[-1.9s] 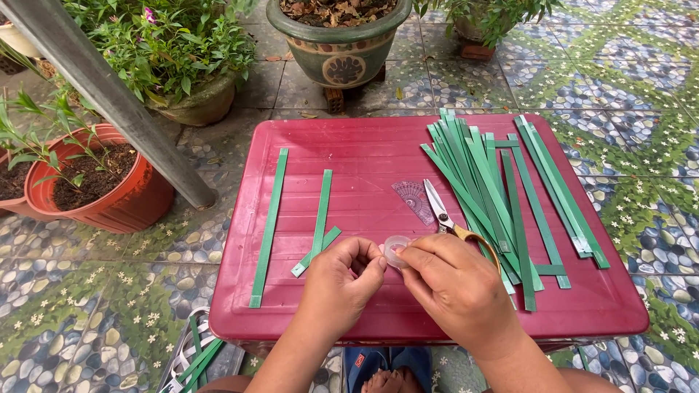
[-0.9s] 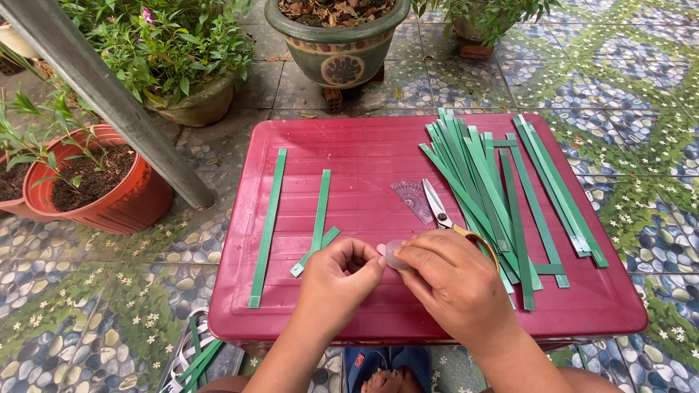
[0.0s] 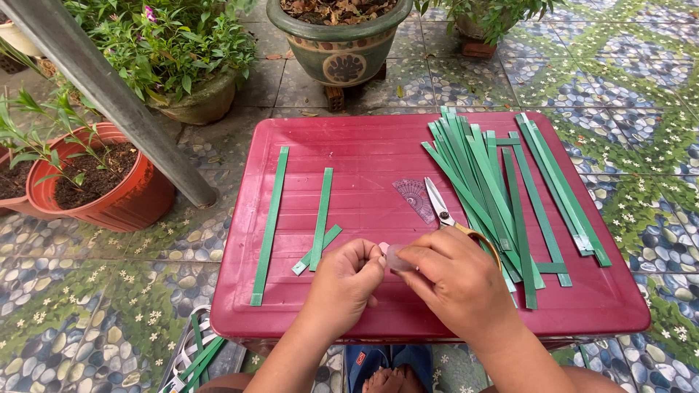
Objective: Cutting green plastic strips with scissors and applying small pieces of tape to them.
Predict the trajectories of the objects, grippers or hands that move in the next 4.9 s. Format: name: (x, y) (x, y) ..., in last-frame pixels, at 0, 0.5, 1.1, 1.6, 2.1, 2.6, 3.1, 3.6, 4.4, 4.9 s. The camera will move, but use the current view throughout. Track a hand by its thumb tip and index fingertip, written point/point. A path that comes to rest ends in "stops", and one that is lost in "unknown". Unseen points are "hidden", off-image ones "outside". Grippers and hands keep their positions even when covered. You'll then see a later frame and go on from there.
clear tape roll: (400, 257) (409, 250) (415, 249) (414, 249) (415, 251) (426, 242) (415, 253) stops
short green plastic strip: hidden hidden (313, 238) (321, 240) (350, 267) (373, 246) (373, 286) (364, 255) (359, 251) (383, 276)
left hand: (381, 259)/(381, 270) (351, 247)/(340, 240) (297, 249)/(309, 231) (312, 244)/(315, 237) (341, 277)/(345, 257) (371, 240)/(367, 242) (365, 263)/(376, 245) (389, 251)/(387, 263) (379, 249)/(381, 263) (386, 249)/(395, 235)
right hand: (394, 264)/(398, 251) (402, 258)/(407, 243) (409, 254)/(414, 242) (408, 255)/(415, 243) (410, 255)/(414, 244) (420, 248)/(425, 238) (408, 259)/(416, 245) (406, 256)/(407, 247) (401, 257)/(404, 240) (404, 256)/(407, 239)

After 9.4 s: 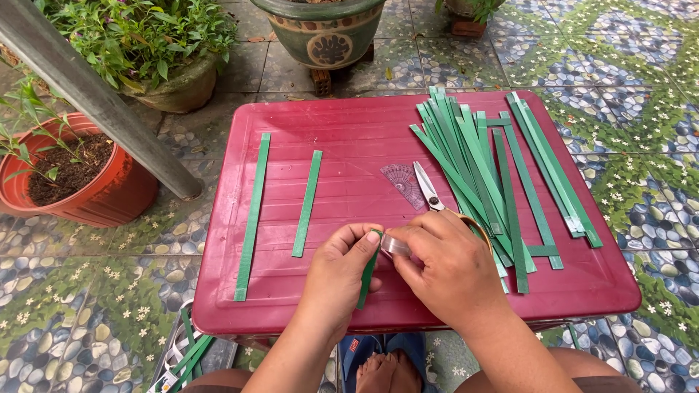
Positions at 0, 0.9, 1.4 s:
short green plastic strip: (368, 272) (376, 248) (380, 235)
left hand: (375, 235)/(381, 233) (389, 249)/(394, 234) (374, 242)/(388, 234)
right hand: (397, 239)/(391, 232) (399, 243)/(401, 229) (402, 242)/(407, 244)

